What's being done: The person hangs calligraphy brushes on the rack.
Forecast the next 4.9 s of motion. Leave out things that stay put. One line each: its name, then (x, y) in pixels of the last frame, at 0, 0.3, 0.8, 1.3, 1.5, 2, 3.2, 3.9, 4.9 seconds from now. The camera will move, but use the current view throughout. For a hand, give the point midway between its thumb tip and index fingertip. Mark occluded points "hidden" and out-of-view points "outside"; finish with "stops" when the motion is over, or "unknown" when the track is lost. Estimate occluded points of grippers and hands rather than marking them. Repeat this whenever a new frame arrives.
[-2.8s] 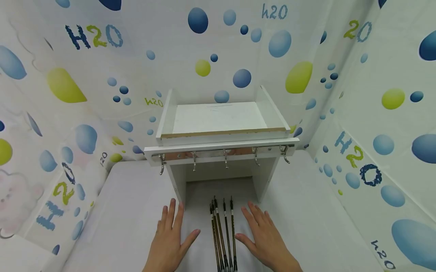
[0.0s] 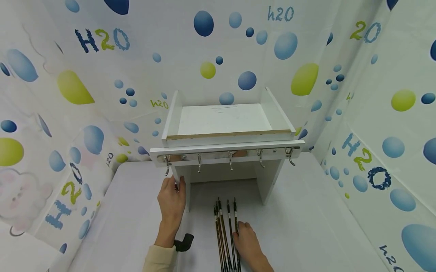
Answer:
dark calligraphy brush with white label: (237, 237) (237, 237) (240, 235) (243, 229) (245, 228) (250, 225) (273, 211) (279, 207) (278, 202)
right hand: (230, 229) (231, 229) (234, 227) (237, 221) (238, 219) (243, 216) (268, 207) (275, 202) (273, 196)

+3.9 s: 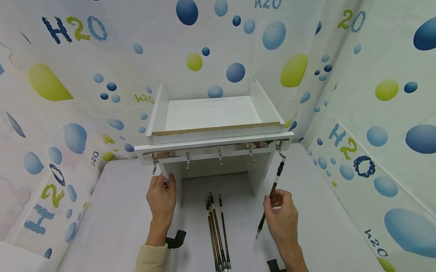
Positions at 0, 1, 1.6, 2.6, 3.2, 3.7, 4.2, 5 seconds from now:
dark calligraphy brush with white label: (269, 201) (268, 195) (269, 188) (270, 179) stops
right hand: (265, 195) (263, 190) (263, 186) (263, 178) (263, 180) (258, 188) (245, 195) (228, 209)

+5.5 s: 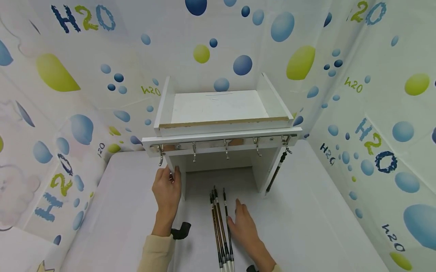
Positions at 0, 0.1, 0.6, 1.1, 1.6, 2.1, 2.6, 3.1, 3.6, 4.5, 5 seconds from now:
thin black calligraphy brush: (228, 228) (228, 228) (228, 228) (230, 228) (230, 228) (232, 225) (238, 219) (243, 212) (246, 207) (250, 200) (254, 197)
right hand: (227, 208) (226, 209) (223, 212) (222, 215) (223, 215) (223, 213) (229, 207) (234, 203) (237, 200) (244, 196) (247, 193)

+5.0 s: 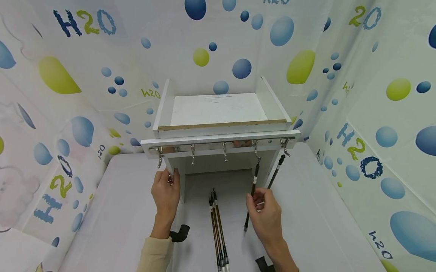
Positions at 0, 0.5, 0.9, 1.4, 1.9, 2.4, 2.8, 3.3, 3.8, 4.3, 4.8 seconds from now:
thin black calligraphy brush: (251, 199) (251, 198) (252, 199) (253, 200) (254, 198) (254, 197) (255, 196) (254, 196) (252, 194) (250, 187) (249, 179)
right hand: (245, 195) (245, 192) (246, 191) (247, 192) (249, 192) (249, 191) (250, 190) (247, 192) (246, 189) (244, 184) (242, 178)

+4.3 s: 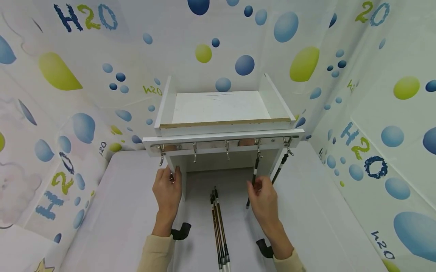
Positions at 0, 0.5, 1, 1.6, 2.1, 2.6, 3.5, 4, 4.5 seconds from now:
thin black calligraphy brush: (252, 186) (251, 178) stops
right hand: (246, 183) (244, 177) (244, 175) (243, 176) (248, 176) (235, 194) (221, 211) (218, 219) (217, 221)

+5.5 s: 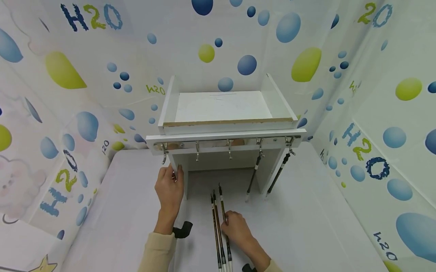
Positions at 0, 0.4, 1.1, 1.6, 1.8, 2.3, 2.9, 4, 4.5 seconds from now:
olive-brown calligraphy brush: (225, 226) (227, 224) (225, 217) (224, 212) (225, 211) (228, 207) (232, 204) (232, 202) (233, 201)
right hand: (220, 221) (221, 219) (220, 215) (219, 213) (219, 213) (222, 211) (225, 208) (226, 204) (227, 205)

